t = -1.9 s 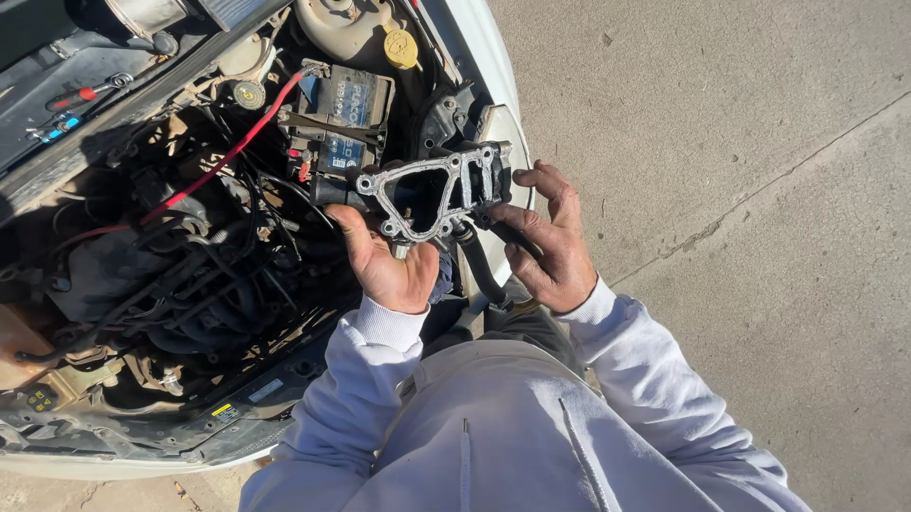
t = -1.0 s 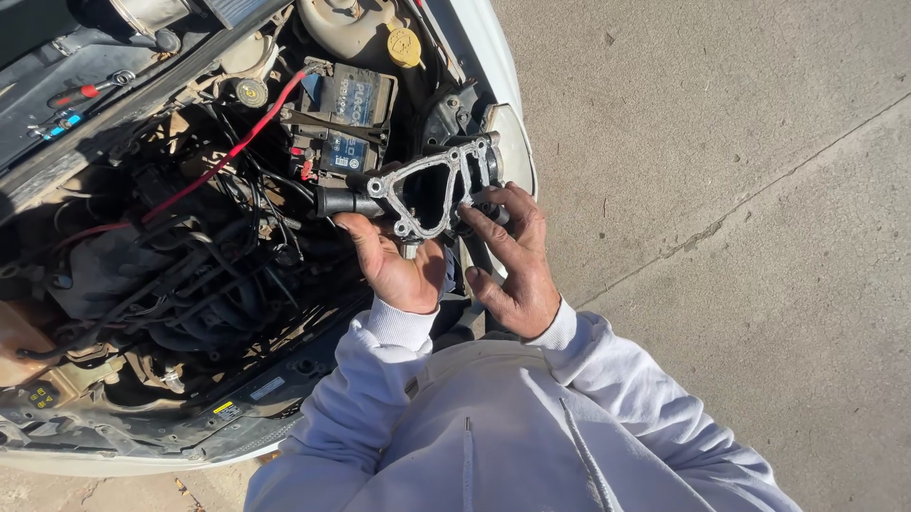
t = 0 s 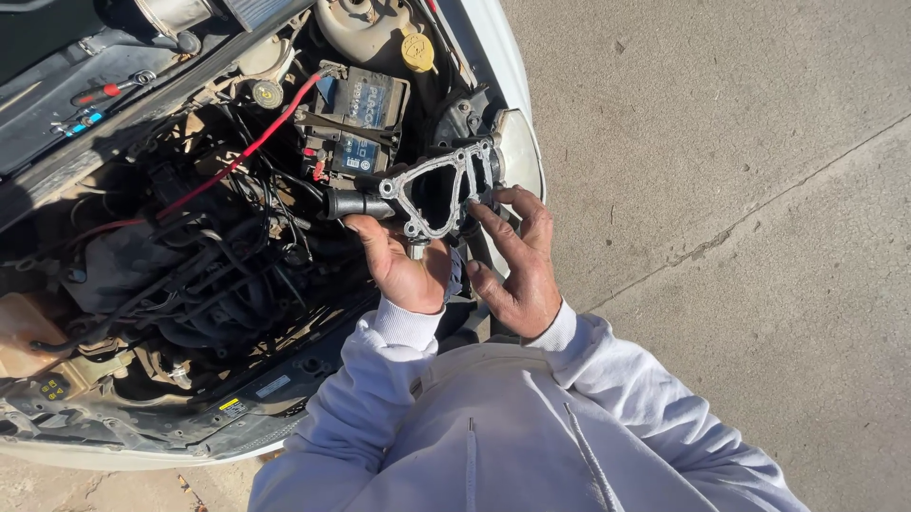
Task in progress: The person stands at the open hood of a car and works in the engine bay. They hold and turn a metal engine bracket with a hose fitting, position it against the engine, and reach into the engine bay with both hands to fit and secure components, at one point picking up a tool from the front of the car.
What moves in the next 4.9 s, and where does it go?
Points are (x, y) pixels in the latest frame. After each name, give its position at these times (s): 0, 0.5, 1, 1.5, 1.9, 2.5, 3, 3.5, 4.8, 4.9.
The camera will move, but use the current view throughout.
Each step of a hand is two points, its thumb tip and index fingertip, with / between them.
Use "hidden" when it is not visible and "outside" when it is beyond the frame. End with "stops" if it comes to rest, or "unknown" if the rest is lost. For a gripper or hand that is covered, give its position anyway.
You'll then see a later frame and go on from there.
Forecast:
left hand: (348, 222)/(392, 175) (344, 223)/(393, 172) (340, 223)/(392, 171) (343, 220)/(397, 173) (341, 218)/(392, 169) (331, 221)/(375, 182) (336, 219)/(371, 167) (340, 217)/(390, 167) (334, 223)/(376, 171) (335, 223)/(378, 172)
right hand: (471, 272)/(475, 208) (476, 251)/(475, 191) (475, 265)/(475, 202) (471, 264)/(465, 210) (473, 279)/(460, 236) (514, 243)/(506, 206) (517, 219)/(481, 182) (507, 215)/(481, 193) (501, 270)/(487, 211) (495, 274)/(482, 209)

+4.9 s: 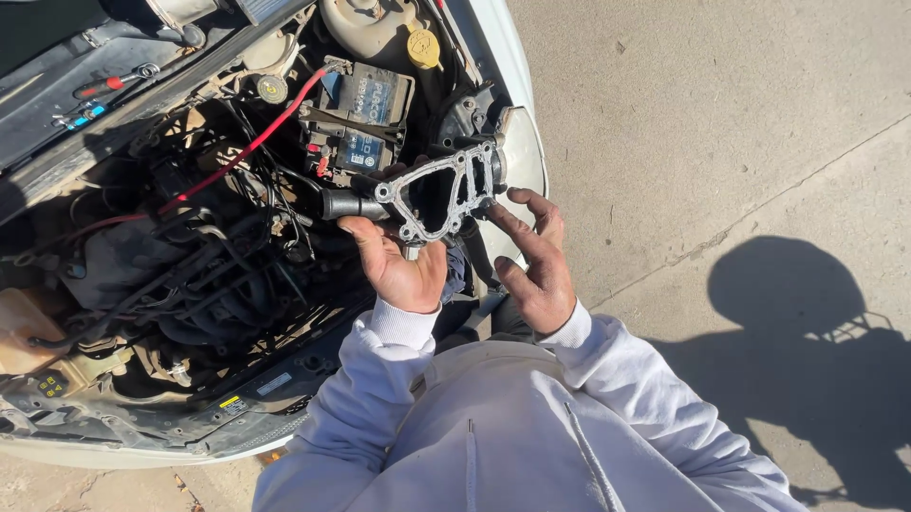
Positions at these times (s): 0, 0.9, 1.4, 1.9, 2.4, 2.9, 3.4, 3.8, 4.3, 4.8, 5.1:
thermostat housing with hoses: (444, 192) (445, 195) (447, 196) (443, 192) (443, 197) (446, 202) (448, 200) (443, 200) (447, 147) (456, 112) (443, 110)
left hand: (343, 222)/(386, 171) (346, 225)/(383, 178) (346, 225)/(405, 174) (343, 225)/(393, 173) (343, 225)/(398, 176) (344, 225)/(393, 176) (347, 225)/(398, 176) (348, 220)/(398, 171) (382, 147)/(412, 126) (406, 106)/(432, 96) (397, 113)/(424, 100)
right hand: (502, 275)/(490, 210) (511, 269)/(492, 217) (485, 283)/(469, 225) (472, 287)/(450, 230) (471, 300)/(442, 248) (545, 201)/(513, 165) (534, 205)/(503, 153) (550, 222)/(521, 177) (559, 193)/(564, 169) (548, 115)/(550, 106) (552, 93)/(549, 80)

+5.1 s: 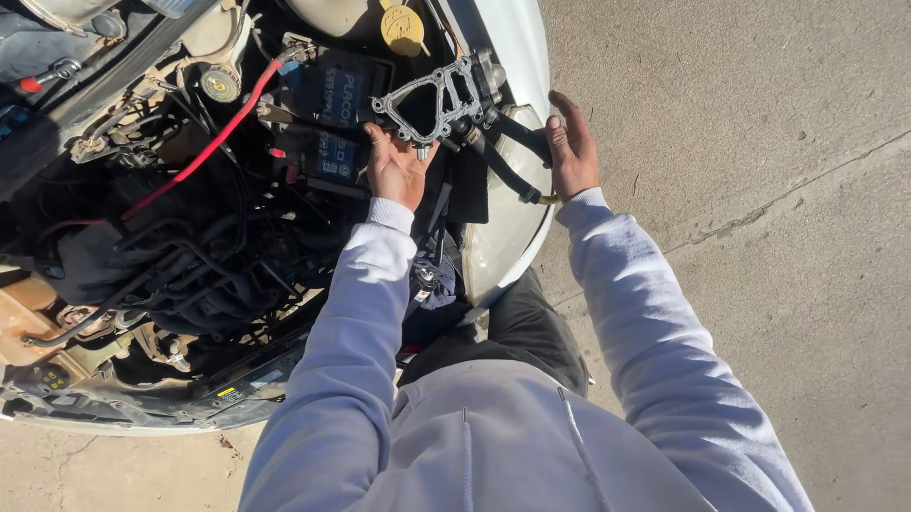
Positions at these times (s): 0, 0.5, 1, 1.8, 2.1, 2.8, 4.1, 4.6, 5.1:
thermostat housing with hoses: (433, 102) (434, 108) (525, 144) stops
caulking gun with sealant cartridge: (419, 294) (419, 294) (419, 294) (402, 290) (402, 293) (404, 293) (406, 294) (400, 320) (394, 331)
left hand: (365, 132)/(400, 110) (357, 143)/(384, 123) (335, 345)/(333, 344) (407, 325)/(388, 335) (406, 331)/(392, 336) (407, 333)/(393, 338) (410, 329)/(396, 329) (397, 363)/(374, 361) (371, 348)/(347, 343)
right hand: (553, 118)/(554, 93) (549, 107)/(554, 84) (511, 256)/(508, 244) (438, 290)/(426, 276) (430, 281)/(417, 260) (425, 281)/(411, 263) (441, 270)/(426, 257) (455, 263)/(440, 241) (465, 239)/(452, 210)

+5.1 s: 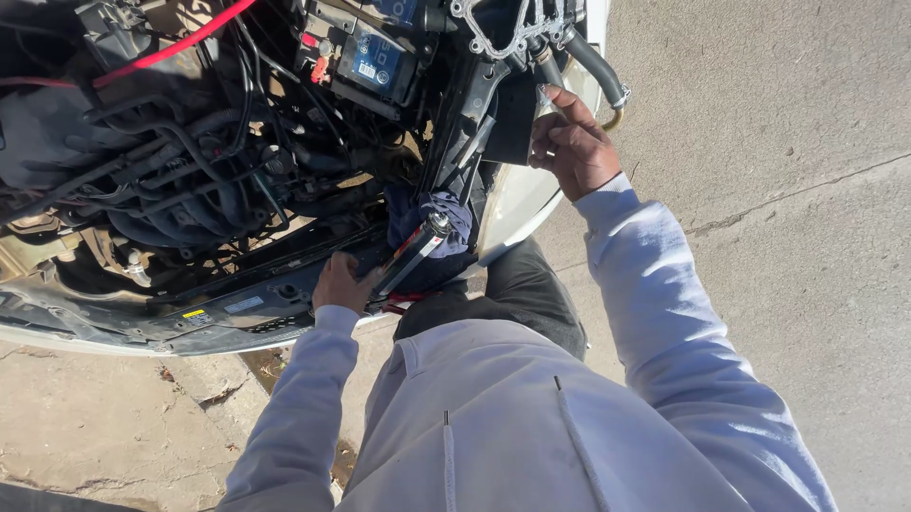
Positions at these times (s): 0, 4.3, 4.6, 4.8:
right hand: (557, 134)/(547, 94) (506, 107)/(479, 55) (537, 86)/(518, 36) (562, 68)/(559, 4)

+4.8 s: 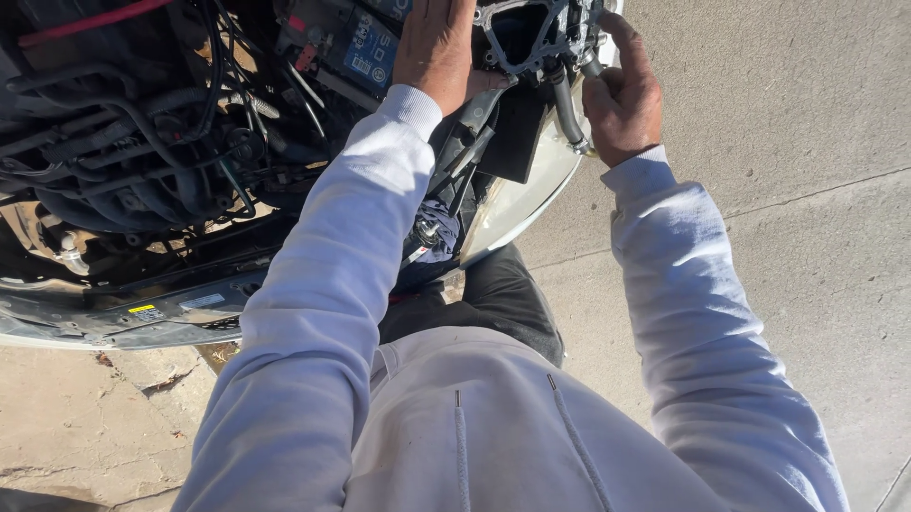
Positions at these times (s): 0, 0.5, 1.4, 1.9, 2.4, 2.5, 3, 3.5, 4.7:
right hand: (596, 90)/(605, 24) (604, 59)/outside (589, 53)/outside (586, 63)/(586, 13) (581, 53)/(592, 7) (578, 63)/outside (582, 64)/(587, 12) (527, 69)/(544, 4) (545, 80)/(563, 10)

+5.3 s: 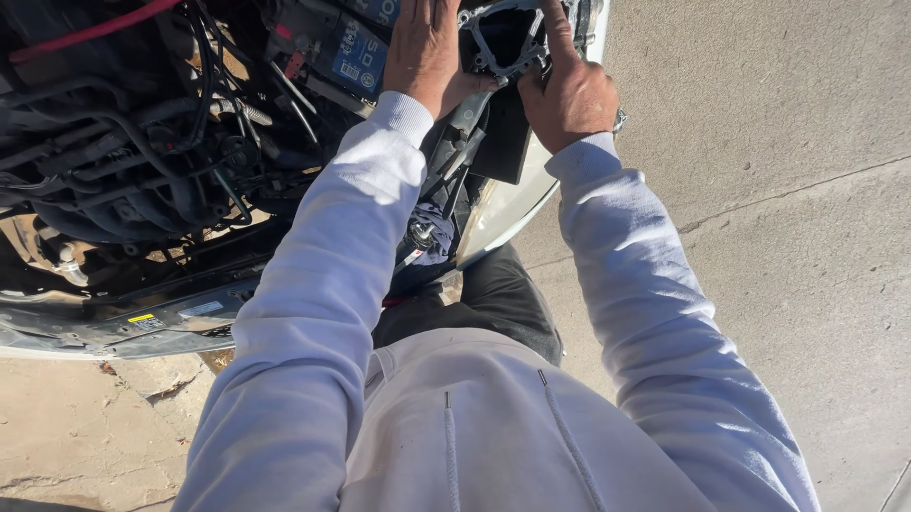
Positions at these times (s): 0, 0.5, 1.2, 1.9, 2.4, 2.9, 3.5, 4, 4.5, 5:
left hand: (500, 85)/outside (498, 86)/outside (487, 74)/outside (482, 76)/outside (478, 77)/outside (479, 78)/outside (481, 76)/outside (482, 80)/outside stops
right hand: (527, 84)/outside (541, 80)/(559, 6) (486, 83)/(530, 14) (479, 99)/(515, 19) (479, 101)/(503, 22) (485, 94)/(492, 21) (483, 94)/(477, 29) (492, 92)/(486, 34) (580, 68)/outside (620, 55)/(598, 29)

